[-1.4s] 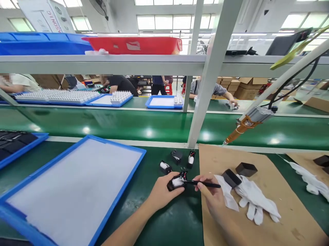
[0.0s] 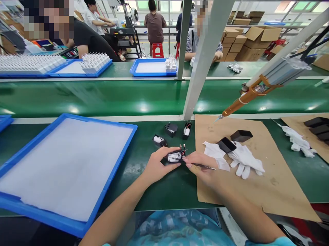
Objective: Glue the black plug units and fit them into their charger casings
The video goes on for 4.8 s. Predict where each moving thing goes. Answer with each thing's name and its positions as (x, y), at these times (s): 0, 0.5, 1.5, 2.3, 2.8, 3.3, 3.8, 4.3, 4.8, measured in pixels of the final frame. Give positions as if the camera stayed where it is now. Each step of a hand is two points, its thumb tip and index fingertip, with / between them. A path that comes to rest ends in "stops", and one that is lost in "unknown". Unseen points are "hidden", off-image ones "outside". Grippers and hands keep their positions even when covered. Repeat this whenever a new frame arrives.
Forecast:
black charger with plug unit: (175, 156) (175, 158) (176, 161) (178, 161) (177, 160) (165, 175) (164, 176) (167, 178) (169, 176)
black tweezers: (201, 165) (201, 166) (204, 168) (211, 166) (213, 158) (196, 146) (187, 163) stops
left hand: (179, 163)/(180, 149) (180, 165)/(181, 150) (181, 169)/(182, 153) (180, 170)/(181, 153) (179, 167)/(178, 153) (167, 179)/(168, 167) (166, 173)/(172, 168) (169, 178)/(174, 168) (171, 175)/(172, 167)
right hand: (188, 164)/(184, 163) (189, 165)/(184, 165) (192, 169)/(189, 168) (199, 169)/(196, 169) (209, 157)/(206, 157) (194, 146)/(190, 146) (189, 158)/(180, 154) stops

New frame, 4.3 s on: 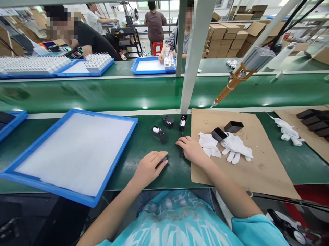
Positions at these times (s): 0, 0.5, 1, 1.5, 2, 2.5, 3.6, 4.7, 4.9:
black charger with plug unit: (162, 161) (165, 161) (160, 161) (152, 162) (96, 140) stops
black charger with plug unit: (159, 133) (159, 133) (159, 133) (159, 133) (159, 133) (158, 151) (158, 159) (164, 161) (164, 161)
black tweezers: (182, 148) (182, 148) (182, 148) (188, 138) (188, 143) (188, 143) (188, 143) hidden hidden
gold and silver glue dispenser: (239, 75) (239, 75) (239, 75) (239, 75) (239, 75) (239, 75) (238, 79) (210, 130) (207, 129)
left hand: (165, 161)/(169, 154) (168, 161)/(168, 154) (157, 150)/(161, 148) (145, 151)/(153, 146) (100, 143)/(89, 128) (150, 160)/(146, 142) (161, 162)/(158, 155) (167, 165)/(162, 157) (167, 165)/(162, 156)
right hand: (184, 147)/(177, 144) (184, 147)/(177, 144) (186, 146)/(177, 145) (190, 141)/(185, 145) (163, 146)/(165, 130) (159, 156)/(151, 144) (221, 95)/(235, 83) (192, 143)/(187, 138) (193, 145)/(187, 133)

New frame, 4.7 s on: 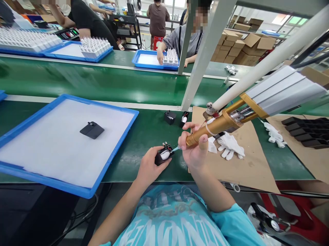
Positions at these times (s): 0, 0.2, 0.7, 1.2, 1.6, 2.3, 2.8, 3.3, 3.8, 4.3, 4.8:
black charger with plug unit: (164, 155) (164, 155) (167, 154) (163, 151) (159, 149) (161, 150) (165, 150) (164, 151) (159, 152) (158, 149) (158, 146)
gold and silver glue dispenser: (234, 118) (233, 116) (226, 115) (226, 115) (232, 115) (237, 115) stops
left hand: (169, 158)/(164, 150) (169, 158)/(164, 150) (173, 157)/(168, 149) (166, 154)/(162, 148) (164, 147)/(165, 141) (166, 151)/(167, 144) (165, 152)/(167, 146) (164, 153)/(166, 147) (155, 142)/(162, 138) (161, 151)/(162, 137) (161, 145)/(164, 143)
right hand: (204, 134)/(196, 131) (206, 136)/(196, 126) (200, 137)/(188, 127) (204, 140)/(190, 128) (211, 136)/(200, 130) (215, 136)/(204, 126) (215, 135)/(204, 127) (215, 134)/(205, 126) (216, 133)/(206, 125) (217, 133)/(207, 124) (218, 134)/(209, 124)

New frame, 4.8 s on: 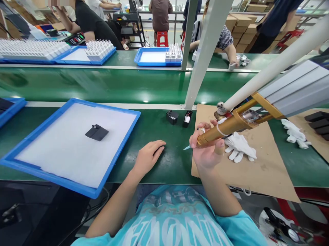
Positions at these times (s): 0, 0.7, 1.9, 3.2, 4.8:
black charger with plug unit: (159, 148) (162, 149) (148, 162) (99, 134) hidden
gold and silver glue dispenser: (243, 118) (250, 120) (244, 116) (240, 121) (248, 123)
left hand: (163, 147)/(166, 144) (164, 151)/(165, 145) (142, 148)/(152, 142) (110, 135)/(108, 128) unknown
right hand: (222, 139)/(212, 127) (225, 141)/(212, 126) (222, 138)/(216, 123) stops

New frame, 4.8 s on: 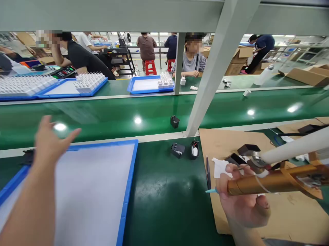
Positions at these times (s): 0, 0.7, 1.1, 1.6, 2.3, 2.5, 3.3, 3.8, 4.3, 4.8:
black charger with plug unit: (175, 122) (170, 163) outside outside outside outside outside (181, 236) (216, 228) (209, 199)
gold and silver glue dispenser: (293, 179) (286, 182) (287, 181) (280, 181) (274, 199) (278, 200) (279, 211) (264, 176) (285, 139) (285, 139)
right hand: (269, 196)/(243, 168) (265, 205)/(242, 180) (268, 211)/(247, 182) (261, 211)/(244, 184) (248, 226)/(225, 193) (249, 224)/(226, 204) (250, 244)/(216, 206) (246, 208)/(230, 179) (238, 183)/(253, 170) (207, 175)/(198, 174)

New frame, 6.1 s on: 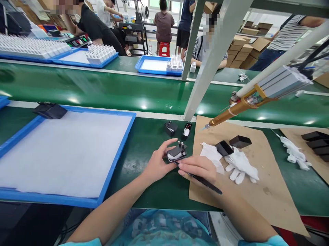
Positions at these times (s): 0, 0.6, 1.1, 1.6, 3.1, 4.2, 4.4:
black tweezers: (203, 181) (200, 185) (201, 182) (202, 169) (202, 152) (188, 159) (188, 155)
left hand: (178, 163)/(178, 141) (178, 164)/(178, 141) (181, 162)/(179, 142) (178, 159)/(178, 143) (180, 158)/(179, 145) (176, 155)/(180, 145) (177, 155)/(179, 144)
right hand: (181, 173)/(178, 168) (180, 172)/(175, 168) (183, 168)/(179, 167) (193, 166)/(187, 165) (191, 150)/(187, 151) (182, 153)/(180, 148) (180, 152)/(176, 144)

